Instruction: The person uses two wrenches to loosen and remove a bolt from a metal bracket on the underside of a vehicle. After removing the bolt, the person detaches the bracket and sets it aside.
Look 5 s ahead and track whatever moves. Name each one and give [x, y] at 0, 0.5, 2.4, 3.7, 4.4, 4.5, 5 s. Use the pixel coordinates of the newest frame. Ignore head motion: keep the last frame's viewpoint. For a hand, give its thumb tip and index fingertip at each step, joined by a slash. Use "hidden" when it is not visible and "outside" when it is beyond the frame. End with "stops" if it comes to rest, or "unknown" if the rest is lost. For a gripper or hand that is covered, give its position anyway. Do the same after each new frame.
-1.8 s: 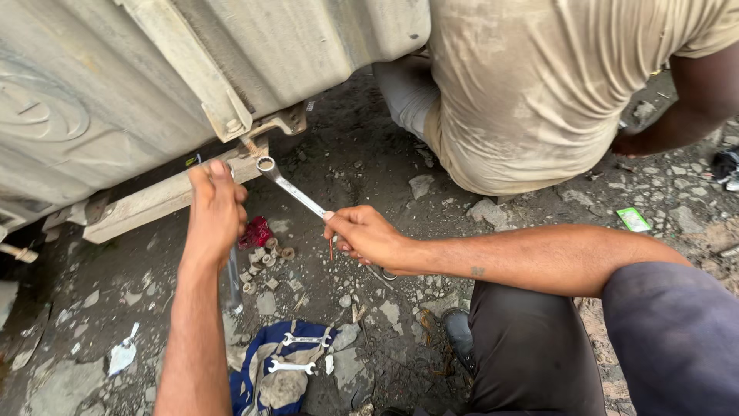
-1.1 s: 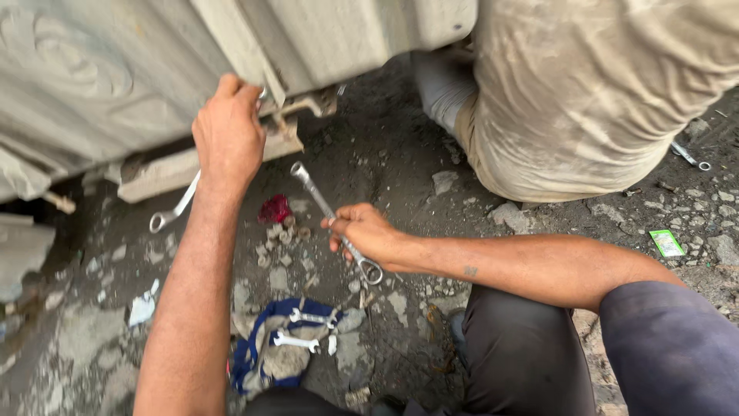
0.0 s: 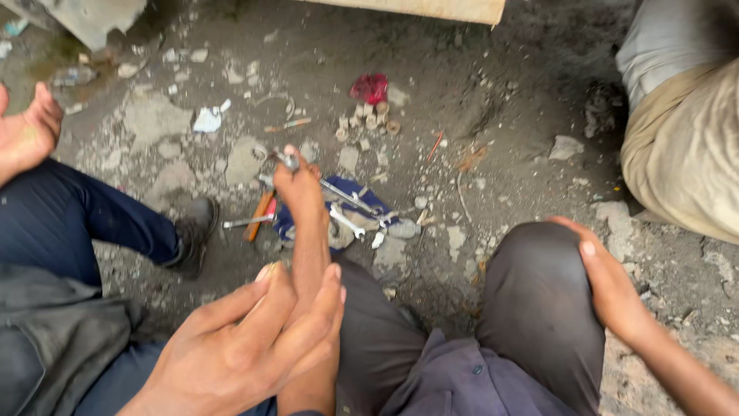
long silver offset ring spanner: [289, 163] [340, 171] [349, 160] [350, 164] [391, 196] [394, 191] [408, 140]
shorter silver ring spanner: [324, 184] [365, 203] hidden [365, 205] [391, 189] [396, 183] [417, 155]
left hand: [267, 254]/[301, 232] [305, 350]/[338, 331] [357, 148]/[361, 167] [355, 152]/[357, 169] [365, 150]/[381, 169] [366, 150]/[384, 166] [358, 150]/[409, 144]
right hand: [578, 233]/[551, 218] [330, 290]/[328, 280] unknown

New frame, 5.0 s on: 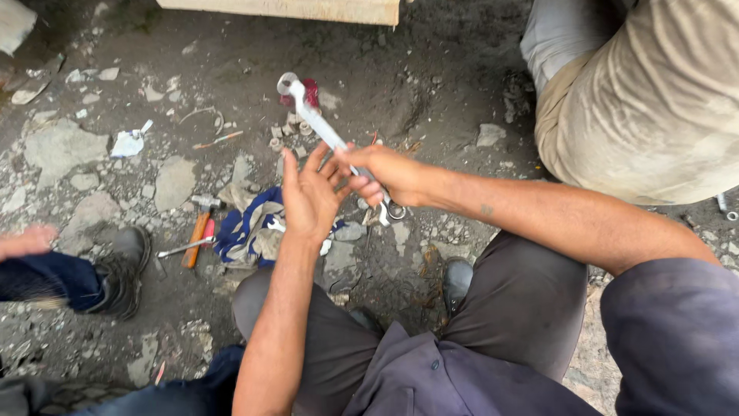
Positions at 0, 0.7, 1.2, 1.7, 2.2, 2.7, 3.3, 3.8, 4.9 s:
long silver offset ring spanner: [333, 140] [355, 130] [355, 130] [345, 31] outside outside outside outside outside
shorter silver ring spanner: [344, 154] [366, 127] [367, 124] [412, 119] [415, 119] [418, 108] [416, 118] [421, 108] [452, 94]
left hand: [284, 156]/[336, 144] [337, 163]/[355, 153] [354, 130]/[367, 133] [353, 25]/outside outside outside outside outside outside
right hand: [340, 156]/[349, 177] [364, 140]/[360, 157] [369, 141]/[358, 153] [408, 121]/[399, 108] [414, 120]/[404, 104] [416, 109]/[404, 97] [417, 113]/[404, 100] [421, 106]/[407, 97] [452, 85]/[423, 83]

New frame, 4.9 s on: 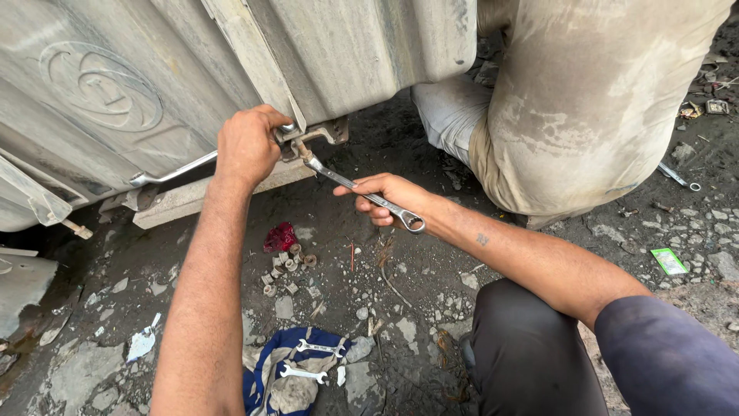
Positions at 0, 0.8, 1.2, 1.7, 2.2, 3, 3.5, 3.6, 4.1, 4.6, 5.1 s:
long silver offset ring spanner: [212, 156] [209, 157] [210, 155] [223, 174] [204, 186] [257, 144] [266, 155] [282, 156] [316, 157] [271, 147] [281, 145]
shorter silver ring spanner: [363, 192] [360, 187] [341, 214] [285, 228] [272, 237] [322, 208] [296, 224] [285, 232] [259, 222] [285, 207] [275, 211]
left hand: [263, 133]/[288, 121] [271, 129]/[290, 121] [278, 132]/[289, 127] [285, 155]/[292, 135] [181, 215]/[195, 182] [271, 114]/[277, 157] [262, 124]/[278, 171] [295, 127]/[301, 168] [358, 137]/[351, 173] [266, 112]/[286, 159] [283, 116]/[300, 158]
right hand: [357, 187]/[338, 193] [355, 183]/[336, 190] [335, 202]/[318, 211] [266, 224]/[254, 242] [266, 231]/[251, 236] [323, 213]/[310, 193] [298, 230]/[288, 211] [279, 233]/[266, 216] [237, 228]/[223, 224] [259, 255]/[257, 241] [252, 237]/[244, 235]

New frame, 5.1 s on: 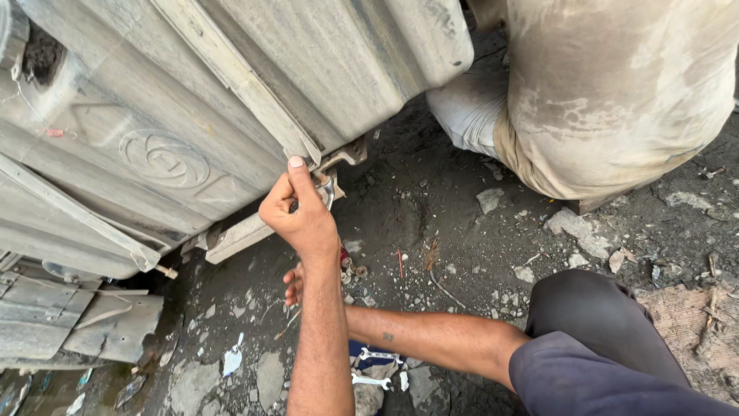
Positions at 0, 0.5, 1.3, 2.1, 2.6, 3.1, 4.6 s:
long silver offset ring spanner: [298, 187] [295, 193] [225, 200] [240, 204] [241, 199] [237, 203] [264, 217]
shorter silver ring spanner: [318, 237] [316, 249] [380, 226] [376, 181] [373, 175] [370, 176] [357, 263]
left hand: [295, 161]/[317, 196] [292, 166]/[314, 200] [158, 200]/[185, 219] [169, 201]/[189, 216] [168, 200]/[189, 216] [168, 206]/[190, 218] [251, 199]/[287, 210]
right hand: [300, 265]/[293, 263] [298, 257]/[293, 258] [369, 228]/[368, 234] [378, 189]/[380, 181] [377, 185]/[379, 178] [377, 184]/[379, 176] [346, 255]/[356, 275]

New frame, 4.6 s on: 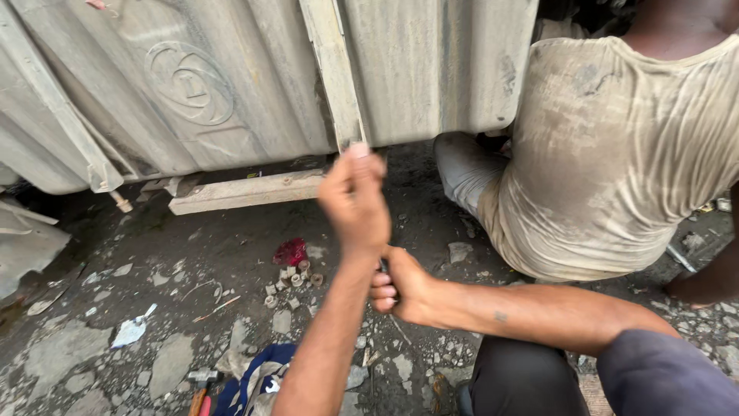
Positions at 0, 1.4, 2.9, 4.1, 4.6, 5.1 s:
long silver offset ring spanner: [356, 176] [296, 167] [285, 161] [286, 161] [286, 161] [368, 174]
shorter silver ring spanner: [381, 257] [373, 240] [416, 178] [414, 179] [438, 185] [353, 236]
left hand: [360, 154]/[374, 179] [232, 138]/[261, 160] [215, 133]/[235, 147] [211, 134]/[232, 148] [195, 137]/[221, 150] [405, 168]/[406, 189]
right hand: [371, 246]/[378, 267] [372, 245]/[365, 251] [423, 189]/[424, 186] [422, 190]/[423, 186] [461, 186]/[465, 202] [330, 253]/[337, 271]

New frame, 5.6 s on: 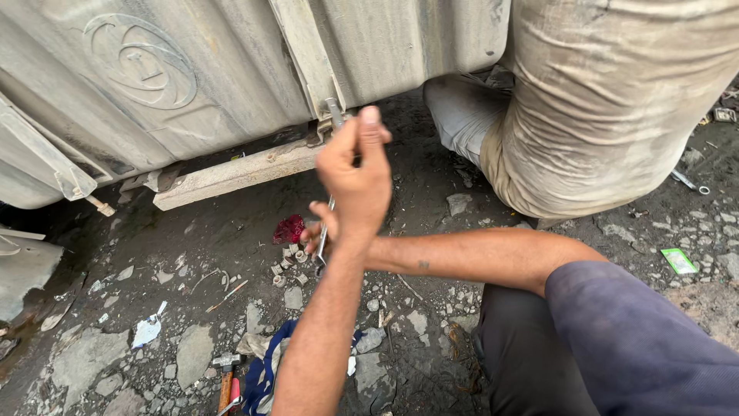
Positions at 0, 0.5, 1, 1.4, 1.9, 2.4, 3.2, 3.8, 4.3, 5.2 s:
long silver offset ring spanner: [344, 136] [275, 148] [260, 138] [261, 137] [257, 141] [263, 140] [277, 131] [342, 140] [300, 140] [239, 141]
shorter silver ring spanner: [328, 214] [367, 196] [407, 159] [394, 148] [391, 145] [391, 147] [395, 141] [327, 216] [349, 191] [386, 150]
left hand: [369, 116]/[381, 140] [207, 132]/[243, 156] [173, 118]/[206, 138] [177, 113]/[208, 133] [185, 115]/[216, 136] [188, 118]/[218, 138] [187, 121]/[218, 140] [333, 122]/[353, 141] [418, 108]/[429, 133] [147, 123]/[175, 136]
right hand: [312, 210]/[311, 221] [360, 195]/[356, 200] [392, 167]/[400, 163] [393, 158]/[397, 153] [391, 153]/[396, 149] [391, 153]/[398, 148] [408, 141]/[409, 151] [330, 218]/[315, 230] [342, 239]/[333, 245] [389, 160]/[392, 155]

